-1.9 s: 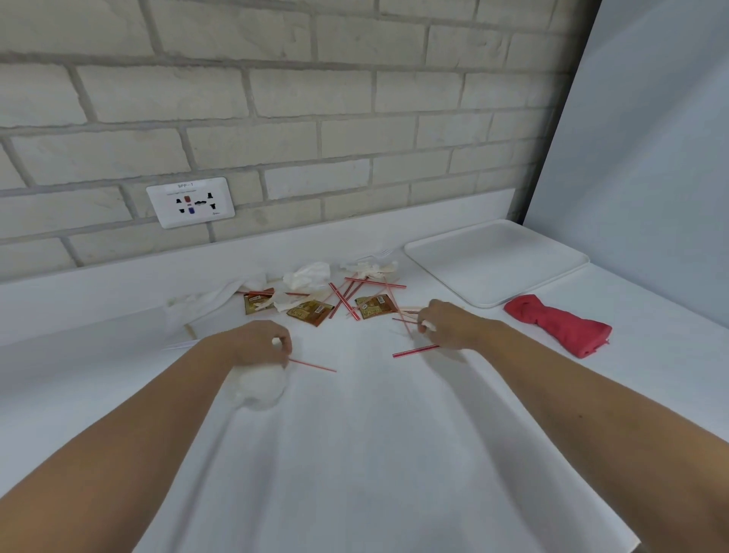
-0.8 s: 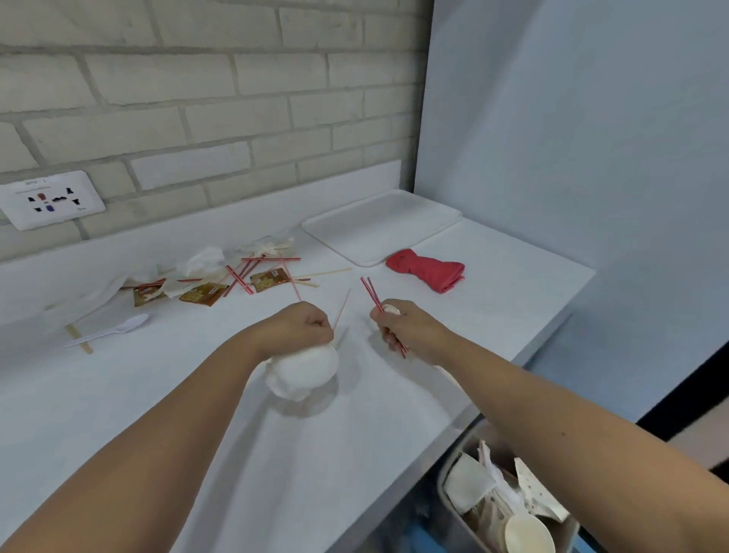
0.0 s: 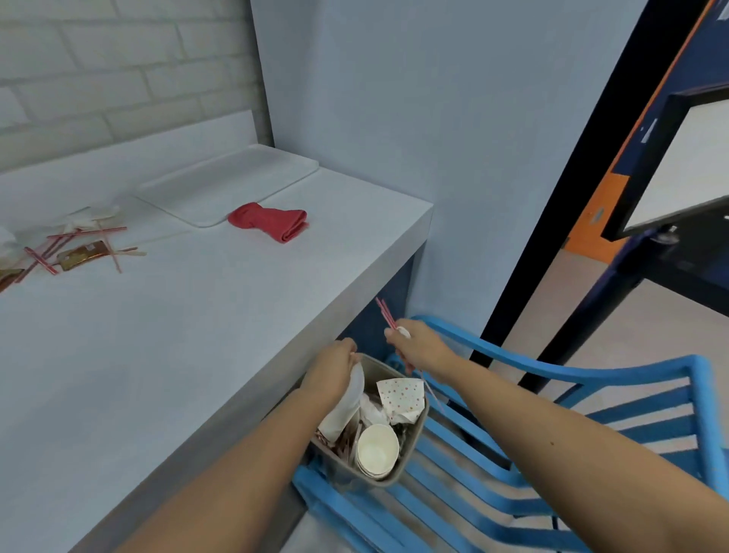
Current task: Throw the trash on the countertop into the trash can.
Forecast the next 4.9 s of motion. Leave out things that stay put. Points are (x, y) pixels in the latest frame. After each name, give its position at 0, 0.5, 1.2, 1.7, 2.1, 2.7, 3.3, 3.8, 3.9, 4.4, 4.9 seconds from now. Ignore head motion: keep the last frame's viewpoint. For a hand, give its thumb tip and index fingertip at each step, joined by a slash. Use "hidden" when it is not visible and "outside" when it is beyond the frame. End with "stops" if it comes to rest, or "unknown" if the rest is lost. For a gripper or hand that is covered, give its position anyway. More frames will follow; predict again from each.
white plastic cup with tissue: (344, 405) (339, 424) stops
bunch of red stirrers: (393, 327) (384, 337) (391, 425) stops
left hand: (356, 353)/(356, 354) (340, 377)/(338, 366) (332, 342)/(335, 354) (221, 288)/(210, 295) (59, 302)/(62, 294) outside outside outside outside outside outside
right hand: (388, 328)/(391, 343) (379, 344)/(377, 355) (354, 352)/(355, 357) (241, 278)/(249, 286) (114, 280)/(120, 286) outside outside outside outside outside outside

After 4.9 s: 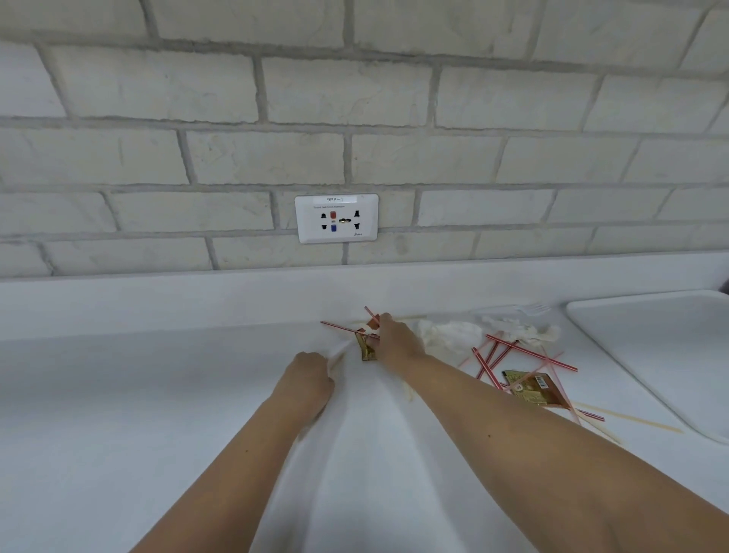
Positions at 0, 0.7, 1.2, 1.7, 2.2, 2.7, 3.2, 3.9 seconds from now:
white plastic spoon: (339, 351) (365, 355) (662, 423) outside outside hidden hidden hidden
long white napkin: (330, 371) hidden hidden hidden outside outside outside outside
gold sachet bunched with stirrers and tissue: (369, 344) (442, 388) outside hidden hidden outside outside hidden
left hand: (321, 373)/(321, 378) (330, 371)/(329, 362) (632, 427)/(595, 429) outside outside outside outside unknown
right hand: (371, 334)/(380, 326) (446, 372)/(451, 384) outside outside unknown

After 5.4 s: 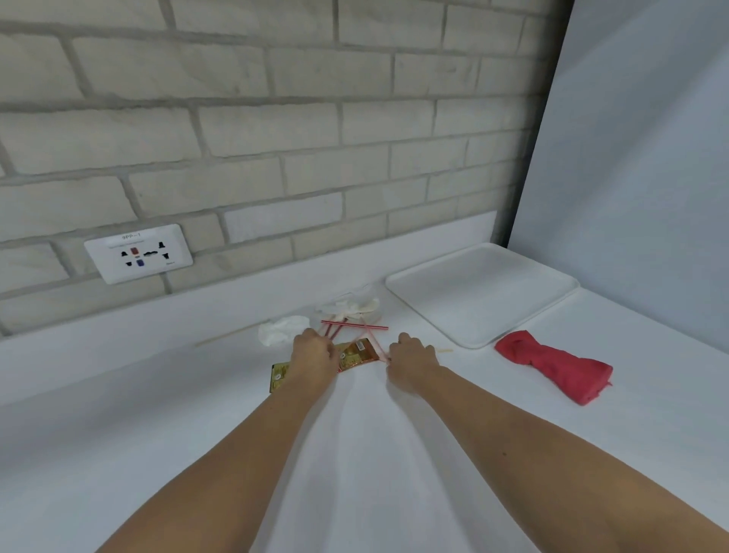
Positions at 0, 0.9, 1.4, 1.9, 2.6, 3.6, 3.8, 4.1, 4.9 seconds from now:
bunch of pink and red stirrers: (355, 326) (368, 333) (351, 324) (405, 322) (670, 399) outside outside outside outside
pair of wooden stirrers: (439, 350) (391, 357) (404, 356) (467, 379) (719, 432) outside outside outside outside
left hand: (333, 343)/(330, 350) (340, 353)/(340, 350) (323, 345)/(332, 356) (385, 344)/(388, 341) (684, 429)/(670, 430) outside outside outside outside
right hand: (396, 363)/(394, 350) (420, 384)/(413, 380) (427, 380)/(423, 373) (469, 385)/(462, 393) (724, 436)/outside outside outside outside outside

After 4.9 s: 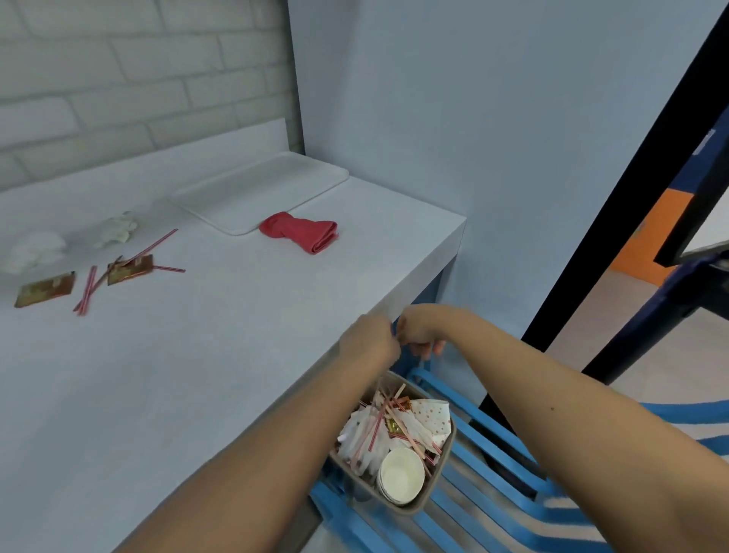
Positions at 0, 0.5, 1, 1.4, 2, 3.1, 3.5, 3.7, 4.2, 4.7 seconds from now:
gold and brown sachet: (46, 290) (46, 290) (46, 290) (46, 290) (64, 288) (55, 310) (76, 324) (128, 330) (316, 344) (380, 406)
gold and brown sachet: (130, 269) (130, 269) (130, 269) (139, 277) (142, 273) (139, 282) (156, 291) (212, 308) (363, 333) (404, 409)
pair of red stirrers: (88, 291) (88, 291) (88, 291) (106, 278) (50, 245) (47, 273) (62, 287) (118, 291) (316, 301) (385, 371)
pair of red stirrers: (151, 246) (151, 246) (151, 246) (157, 245) (142, 256) (119, 261) (125, 278) (185, 282) (396, 314) (429, 372)
left hand: (387, 334)/(384, 332) (200, 283)/(199, 278) (87, 284)/(80, 287) (77, 297)/(89, 299) (51, 261)/(43, 274) (59, 306)/(26, 310) (72, 313)/(62, 318) (126, 319)/(118, 325) (302, 331)/(305, 324) (372, 399)/(371, 391)
right hand: (395, 342)/(407, 350) (278, 277)/(289, 284) (184, 272)/(176, 254) (151, 267)/(129, 238) (165, 259)/(157, 260) (120, 292)/(130, 267) (139, 297)/(154, 294) (193, 307)/(207, 304) (365, 337)/(374, 341) (412, 392)/(420, 395)

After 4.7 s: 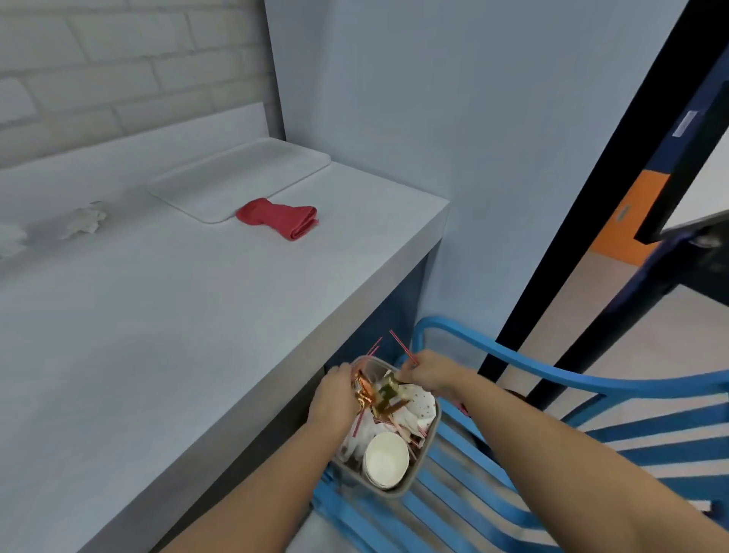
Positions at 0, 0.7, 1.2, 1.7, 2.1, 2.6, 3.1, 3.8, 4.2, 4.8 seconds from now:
gold and brown sachet: (363, 392) (354, 440) (344, 437) stops
pair of red stirrers: (368, 357) (367, 371) (359, 388) (355, 396) stops
pair of red stirrers: (412, 357) (404, 380) (386, 410) (371, 437) stops
left hand: (356, 386)/(354, 378) (364, 390)/(362, 396) (363, 415)/(353, 396) (371, 325)/(371, 329) (247, 249)/(242, 248) (43, 273)/(40, 264) outside (13, 248)/(8, 255) outside outside
right hand: (396, 377)/(404, 380) (391, 370)/(394, 386) (402, 394)/(406, 396) (387, 345)/(396, 344) (278, 277)/(291, 274) (115, 267)/(131, 267) (70, 245)/(87, 240) (68, 230)/(90, 207) (73, 224)/(82, 210) (73, 220)/(68, 211)

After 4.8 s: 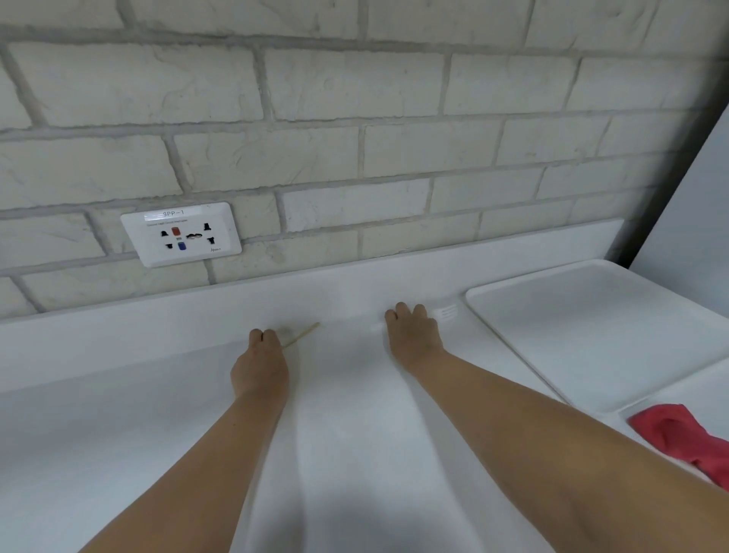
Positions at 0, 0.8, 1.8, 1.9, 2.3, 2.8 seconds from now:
wooden stirrer: (298, 335) (348, 392) outside outside outside outside
white plastic fork: (435, 312) (432, 427) hidden hidden outside outside
left hand: (261, 354)/(269, 347) (315, 431)/(316, 431) outside outside outside outside
right hand: (401, 328)/(395, 312) (465, 430)/(449, 401) unknown

